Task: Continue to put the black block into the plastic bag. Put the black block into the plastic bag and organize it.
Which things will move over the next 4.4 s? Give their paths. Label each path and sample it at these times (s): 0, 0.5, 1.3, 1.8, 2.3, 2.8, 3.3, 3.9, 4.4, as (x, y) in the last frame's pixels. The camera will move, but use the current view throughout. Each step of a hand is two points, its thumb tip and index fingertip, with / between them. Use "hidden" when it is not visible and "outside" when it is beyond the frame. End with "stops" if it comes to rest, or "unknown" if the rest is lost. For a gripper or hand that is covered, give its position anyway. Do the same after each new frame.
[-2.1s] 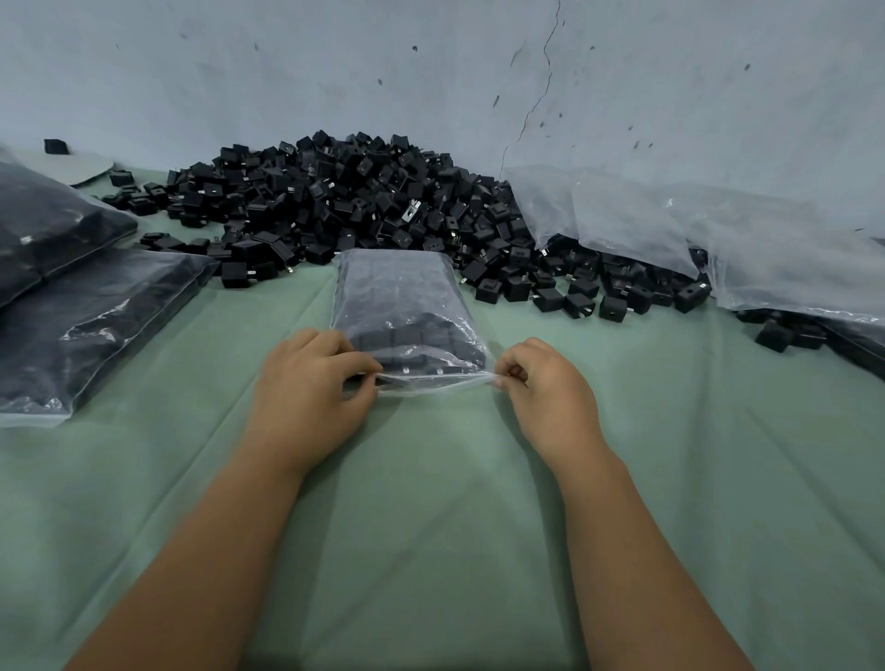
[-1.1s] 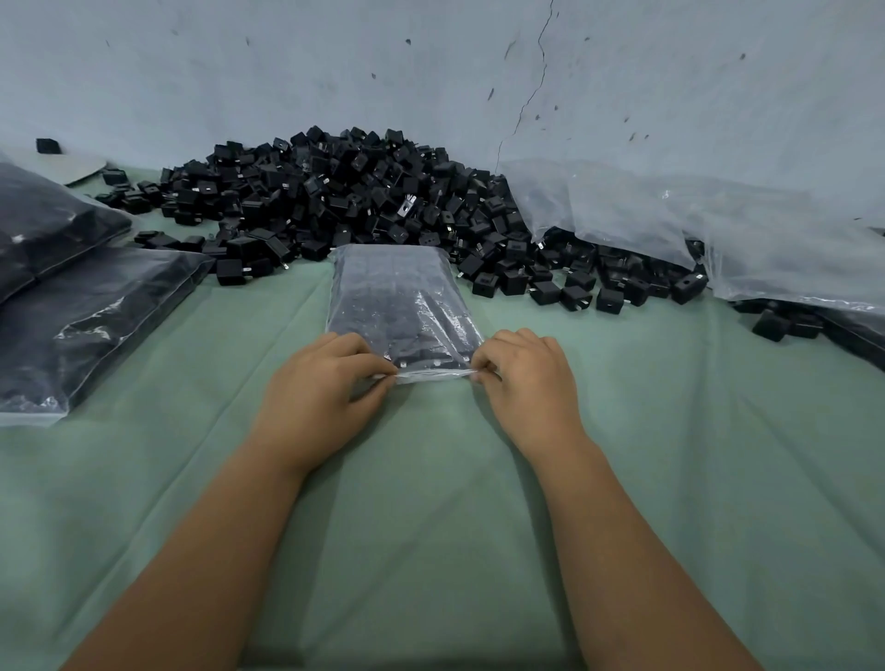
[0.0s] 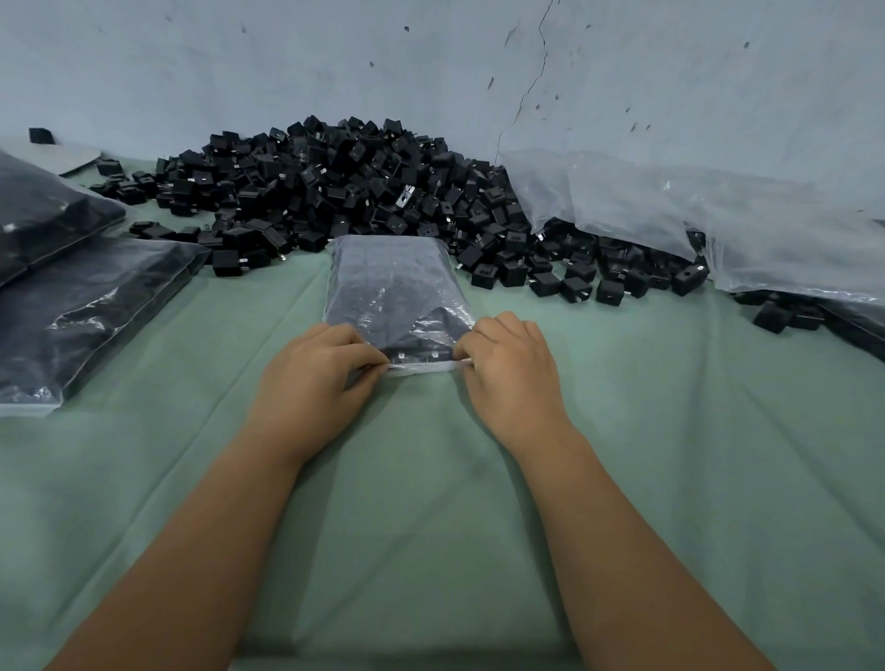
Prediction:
clear zip bag packed with black blocks: (396, 302) (412, 303) (413, 304) (418, 300) (420, 294) (419, 297) (417, 300) (409, 299) (406, 296)
left hand: (381, 368)/(384, 364) (388, 401)/(388, 371) (387, 384)/(384, 383) (389, 380)/(388, 378) (407, 365)/(392, 375) (408, 378)/(395, 376) (409, 384)/(393, 382) (390, 371)/(388, 381) (410, 372)/(398, 379)
right hand: (476, 366)/(466, 364) (503, 333)/(500, 333) (478, 357)/(469, 339) (427, 371)/(429, 372) (428, 374)/(421, 375) (440, 375)/(438, 378) (445, 379)/(436, 378) (433, 365)/(435, 371) (440, 373)/(440, 375)

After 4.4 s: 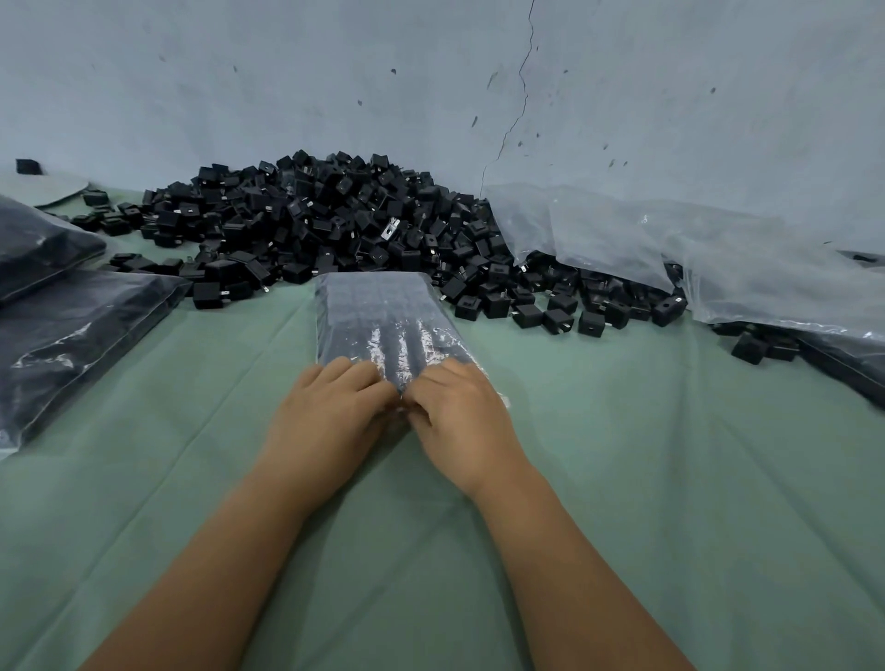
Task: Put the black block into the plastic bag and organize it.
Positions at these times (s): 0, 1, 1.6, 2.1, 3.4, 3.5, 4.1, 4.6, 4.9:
clear zip bag packed with black blocks: (386, 332) (380, 318) (375, 287) (280, 250) outside outside outside hidden hidden
left hand: (388, 410)/(377, 416) (323, 372)/(325, 371) (319, 356)/(276, 390) (259, 381)/(268, 360) outside outside (35, 264)/(10, 177) (436, 340)/(435, 306) (439, 333)/(438, 315)
right hand: (420, 409)/(420, 412) (469, 366)/(470, 369) (464, 355)/(465, 361) (367, 329)/(371, 342) outside outside (356, 328)/(339, 322) (552, 274)/(560, 251) (555, 254)/(558, 255)

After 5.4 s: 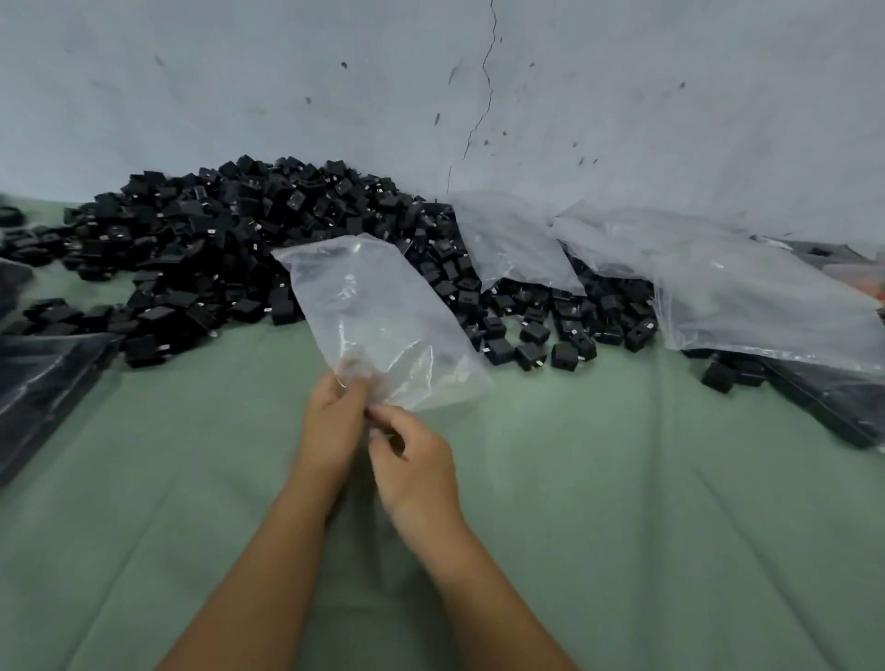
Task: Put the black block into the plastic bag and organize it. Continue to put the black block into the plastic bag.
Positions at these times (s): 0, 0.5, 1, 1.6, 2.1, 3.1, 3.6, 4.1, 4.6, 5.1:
clear zip bag, mostly empty: (380, 321) (342, 469) (349, 456) (339, 548) (340, 476) (362, 444) (329, 433) (307, 377) (314, 368) (342, 393)
black plug block: (530, 356) (530, 356) (530, 356) (530, 356) (530, 356) (501, 350) (487, 365) (519, 375) (437, 417) (423, 429)
left hand: (364, 372)/(377, 360) (233, 513)/(187, 409) (331, 456)/(325, 413) (336, 516)/(390, 490) (371, 466)/(370, 418) (475, 452)/(476, 427) (374, 494)/(391, 501) (336, 412)/(340, 420) (398, 439)/(398, 456) (372, 404)/(376, 421)
right hand: (372, 429)/(354, 408) (400, 465)/(380, 450) (368, 484)/(384, 431) (466, 424)/(451, 400) (370, 400)/(338, 399) (499, 358)/(497, 327) (471, 374)/(489, 350) (502, 385)/(529, 375) (422, 442)/(442, 416) (408, 441)/(435, 429)

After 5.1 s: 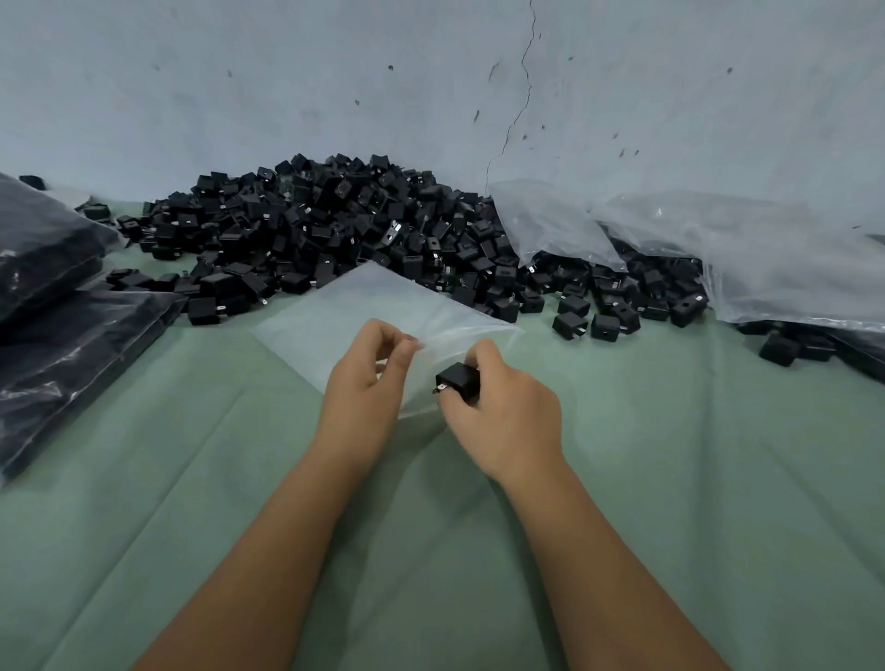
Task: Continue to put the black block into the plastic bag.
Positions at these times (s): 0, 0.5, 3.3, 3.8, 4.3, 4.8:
clear zip bag, mostly empty: (380, 336) (399, 320) (397, 325) (418, 336) (419, 335) (413, 330)
black plug block: (458, 382) hidden (324, 302) stops
black plug block: (568, 325) (568, 325) (568, 325) (565, 321) (568, 324) (457, 366)
left hand: (409, 341)/(413, 356) (441, 365)/(452, 364) (415, 360)/(429, 383) (453, 418)/(472, 378) (450, 394)/(471, 376) (427, 375)/(460, 381)
right hand: (443, 382)/(470, 372) (436, 407)/(424, 381) (452, 383)/(434, 396) (560, 349)/(556, 321) (568, 336)/(556, 307) (452, 399)/(443, 368)

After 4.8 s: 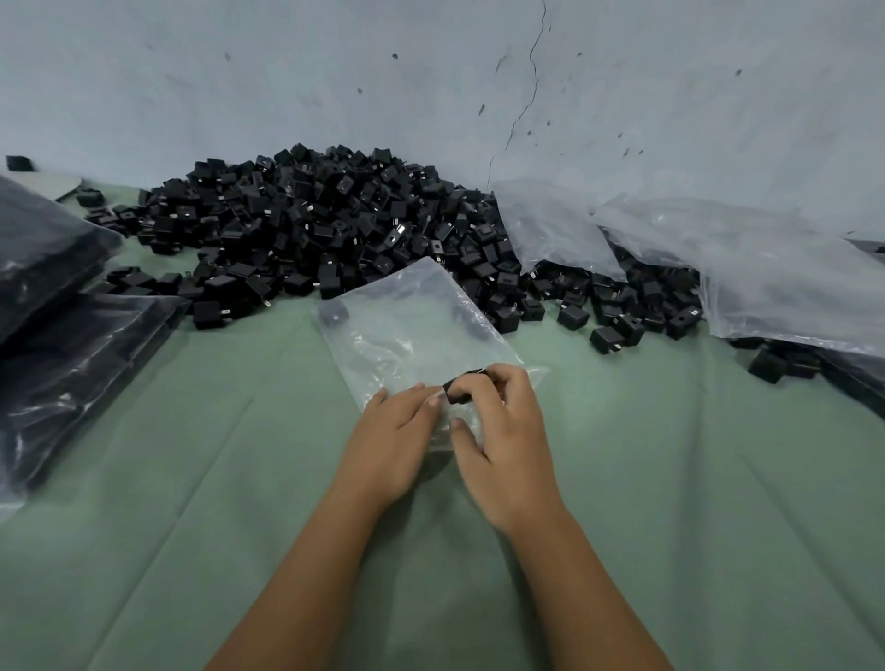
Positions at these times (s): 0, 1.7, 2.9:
black plug block: (463, 387) (457, 420) (338, 303)
left hand: (433, 393)/(464, 399) (434, 396)/(456, 363) (454, 390)/(470, 359)
right hand: (457, 419)/(450, 389) (440, 454)/(433, 443) (443, 356)/(435, 359)

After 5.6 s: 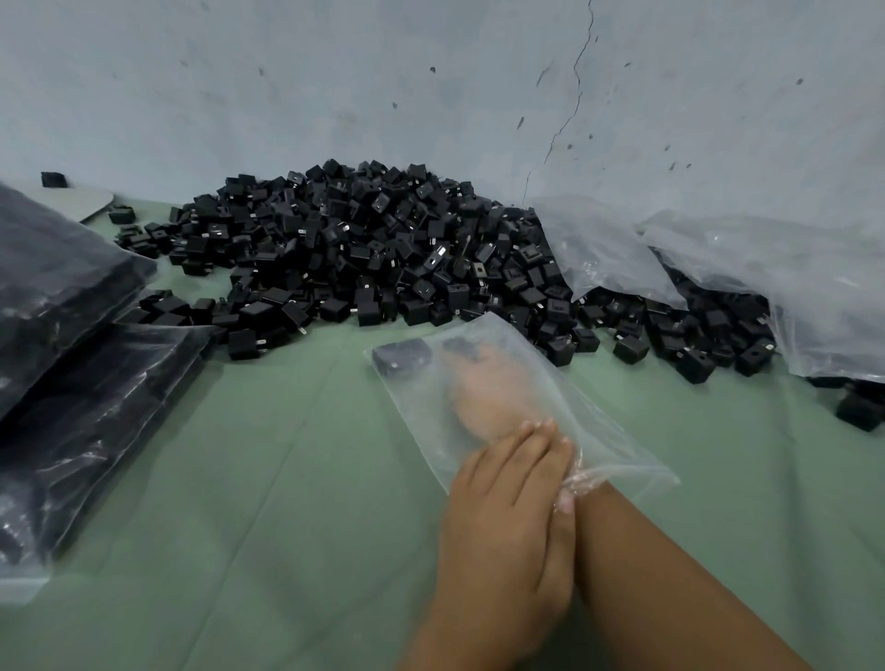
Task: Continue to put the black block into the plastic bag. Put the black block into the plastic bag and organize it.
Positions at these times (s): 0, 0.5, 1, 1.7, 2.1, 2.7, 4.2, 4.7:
clear zip bag, mostly empty: (505, 412) (502, 414) (501, 422) (442, 430) (412, 421) stops
black plug block: (559, 350) (559, 350) (559, 350) (559, 350) (559, 350) (596, 362) (416, 418) hidden
left hand: (557, 488)/(566, 438) (558, 486)/(570, 440) (563, 520)/(577, 429) (543, 493)/(507, 429) (520, 479)/(501, 419) (511, 472)/(502, 424) (524, 478)/(527, 400) (523, 463)/(530, 402)

